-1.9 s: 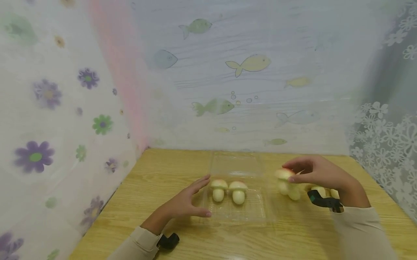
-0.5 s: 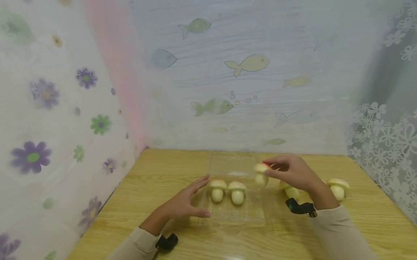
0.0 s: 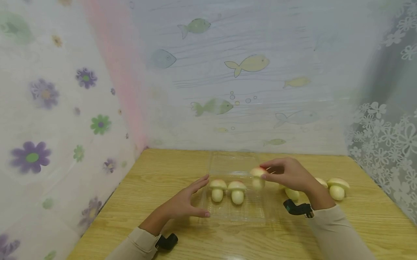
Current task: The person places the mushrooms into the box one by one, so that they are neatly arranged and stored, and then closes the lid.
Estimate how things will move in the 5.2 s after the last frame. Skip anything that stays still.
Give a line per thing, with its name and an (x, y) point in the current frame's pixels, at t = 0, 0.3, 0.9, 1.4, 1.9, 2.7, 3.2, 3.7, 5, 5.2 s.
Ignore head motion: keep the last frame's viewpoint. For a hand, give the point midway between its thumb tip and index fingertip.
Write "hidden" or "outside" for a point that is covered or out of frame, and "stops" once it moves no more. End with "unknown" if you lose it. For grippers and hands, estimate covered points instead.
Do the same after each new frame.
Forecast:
cream toy mushroom with reddish cap: (259, 178) (257, 180) (255, 185) (254, 187) (254, 187) (253, 189) (252, 190) stops
right hand: (258, 171) (257, 174) (254, 178) (253, 181) (253, 181) (254, 184) (254, 184) (254, 184) (276, 174) (285, 172)

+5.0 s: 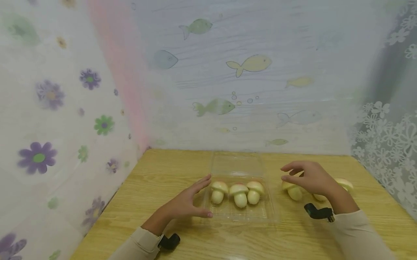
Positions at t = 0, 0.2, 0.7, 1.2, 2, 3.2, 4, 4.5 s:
cream toy mushroom with reddish cap: (345, 186) (345, 186) (345, 186) (345, 186) (345, 186) (340, 187) (338, 179) (330, 174)
right hand: (279, 174) (287, 172) (309, 168) (329, 168) (339, 175) (339, 176) (335, 169) (326, 165)

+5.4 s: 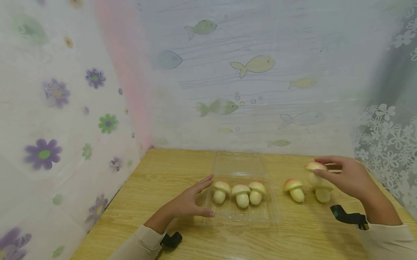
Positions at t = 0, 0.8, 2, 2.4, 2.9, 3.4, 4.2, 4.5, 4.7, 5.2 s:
cream toy mushroom with reddish cap: (315, 172) (305, 174) (284, 168) (277, 168) (266, 165) (257, 171) (240, 183) (234, 187) (231, 190) (226, 196)
right hand: (311, 165) (300, 166) (281, 162) (273, 161) (264, 159) (253, 165) (236, 178) (231, 181) (228, 184) (222, 191)

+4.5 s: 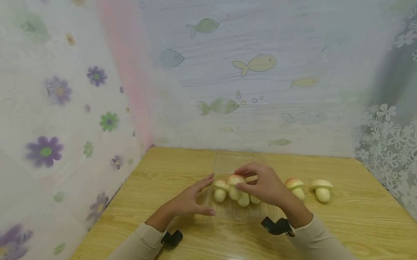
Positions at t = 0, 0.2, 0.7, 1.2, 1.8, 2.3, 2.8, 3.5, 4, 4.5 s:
cream toy mushroom with reddish cap: (235, 186) (232, 189) (227, 195) (223, 200) (221, 203) stops
right hand: (232, 180) (229, 183) (223, 190) (219, 197) (217, 200) stops

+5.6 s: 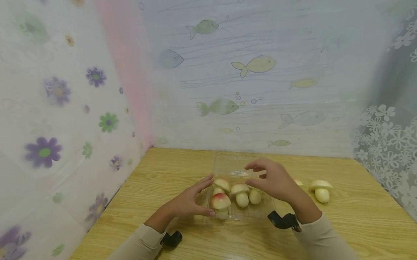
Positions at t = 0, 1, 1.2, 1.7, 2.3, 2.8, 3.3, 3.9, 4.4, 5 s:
right hand: (243, 175) (270, 163) (276, 162) (289, 162) (302, 166) (308, 171) (311, 176) stops

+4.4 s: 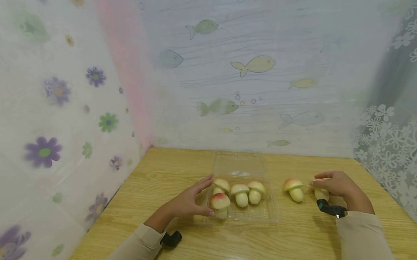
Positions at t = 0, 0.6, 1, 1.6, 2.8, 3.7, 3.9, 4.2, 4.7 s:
cream toy mushroom with reddish cap: (321, 190) (320, 188) (319, 185) hidden (306, 173) (294, 171) (291, 171) (288, 172) (282, 172)

